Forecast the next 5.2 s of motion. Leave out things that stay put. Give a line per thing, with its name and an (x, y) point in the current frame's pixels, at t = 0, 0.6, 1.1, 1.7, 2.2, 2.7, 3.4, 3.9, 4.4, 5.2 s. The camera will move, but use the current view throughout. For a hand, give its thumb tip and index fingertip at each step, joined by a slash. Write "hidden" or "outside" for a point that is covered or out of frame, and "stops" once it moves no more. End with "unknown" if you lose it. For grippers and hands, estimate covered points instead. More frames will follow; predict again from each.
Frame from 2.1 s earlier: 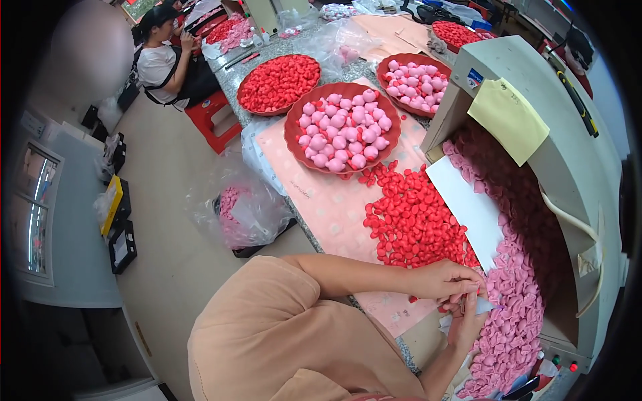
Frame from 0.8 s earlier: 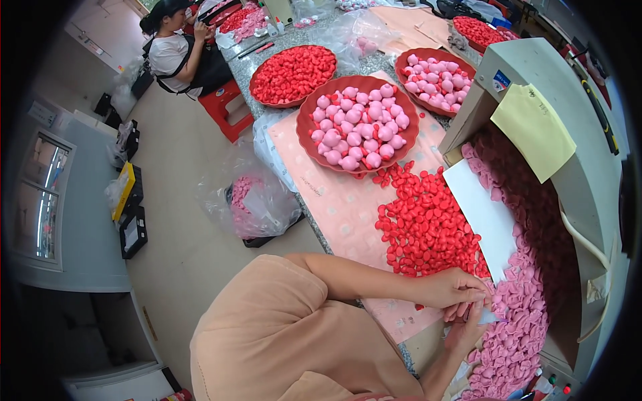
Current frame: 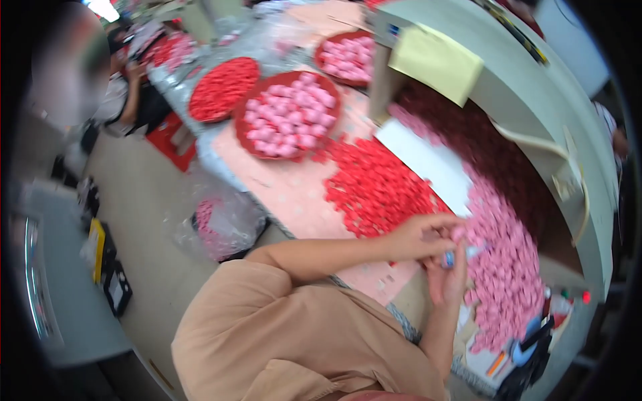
small translucent glue bottle with purple tip: (461, 255) (481, 251) (484, 253) (479, 256) stops
pink plastic half-shell with red piece: (458, 234) (441, 218) (439, 232) (438, 236) (439, 235) (438, 236) (438, 236) (440, 236) (441, 236) (444, 227)
left hand: (449, 246)/(462, 222) (431, 201)/(445, 205) (434, 215)/(447, 224) (432, 220)/(442, 228) (434, 219)/(443, 228) (434, 220)/(442, 229) (434, 220)/(443, 230) (435, 220)/(444, 231) (435, 221)/(444, 229) (436, 225)/(447, 214)
right hand: (462, 239)/(446, 227) (465, 248)/(473, 245) (483, 256)/(483, 252) (478, 256)/(483, 254) (473, 254)/(479, 253) stops

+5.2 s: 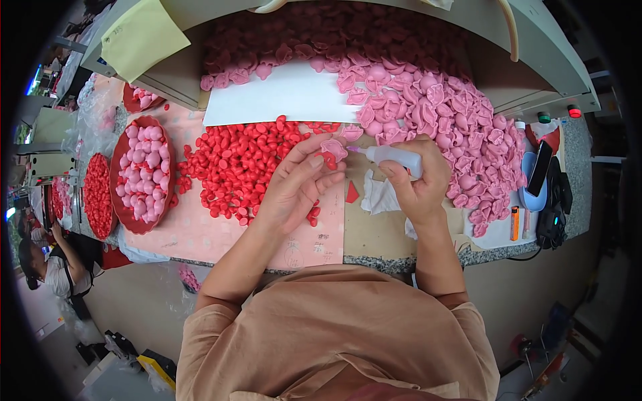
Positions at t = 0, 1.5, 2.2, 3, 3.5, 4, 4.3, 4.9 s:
small translucent glue bottle with purple tip: (393, 158) (397, 158) (391, 162) (394, 162) (389, 162) (413, 126) (427, 139) (487, 199)
pink plastic half-shell with red piece: (332, 151) (329, 148) (328, 147) (333, 147) (334, 149) (322, 147) (287, 130) (286, 129)
left hand: (319, 158)/(328, 134) (319, 164)/(321, 133) (319, 165)/(320, 133) (318, 155)/(328, 130) (320, 156)/(330, 130) (298, 146)/(319, 134) (258, 131)/(292, 120) (258, 132)/(293, 120)
right hand: (381, 161)/(396, 150) (382, 163)/(401, 149) (374, 171)/(393, 153) (385, 167)/(398, 153) (380, 167)/(392, 153) (408, 136)/(409, 126) (399, 133)/(406, 124) (467, 181)/(470, 177)

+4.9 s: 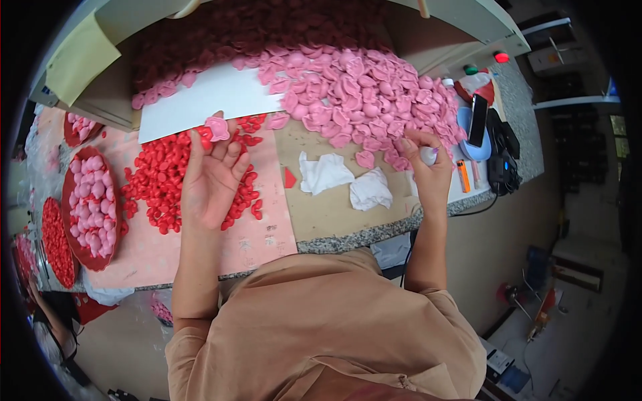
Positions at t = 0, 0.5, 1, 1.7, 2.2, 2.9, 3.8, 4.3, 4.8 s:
small translucent glue bottle with purple tip: (428, 155) (384, 171) (360, 176) (360, 182) (356, 141) (310, 154) (307, 155) (307, 156) (309, 164)
pink plastic half-shell with red piece: (216, 128) (225, 130) (227, 130) (235, 133) (257, 139) (265, 148) (263, 149) (267, 151) (263, 160)
pink plastic half-shell: (365, 158) (365, 158) (346, 157) (339, 168) (315, 121) (274, 140) (270, 144) (273, 147) (268, 157)
left hand: (190, 136)/(221, 119) (199, 135)/(230, 122) (200, 135)/(229, 119) (208, 136)/(242, 126) (235, 145)/(255, 136) (247, 147)/(266, 130) (261, 153)/(263, 128) (265, 162)/(261, 138) (252, 174)/(251, 150)
right hand: (404, 143)/(406, 139) (373, 170)/(380, 154) (355, 169)/(356, 152) (352, 183)/(344, 163) (321, 145)/(320, 114) (278, 159)/(272, 126) (278, 164)/(269, 131) (276, 167)/(271, 133) (270, 174)/(267, 141)

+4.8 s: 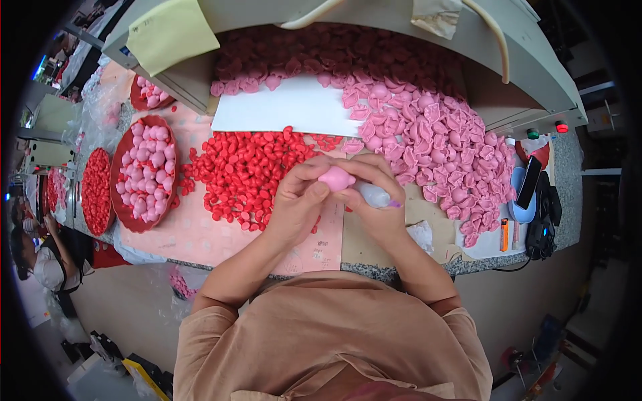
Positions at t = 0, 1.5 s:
pink plastic half-shell with red piece: (334, 181) (349, 175)
pink plastic half-shell: (338, 178) (351, 171)
left hand: (322, 191)/(326, 169) (338, 182)/(339, 170)
right hand: (337, 195)/(342, 165) (346, 185)/(350, 160)

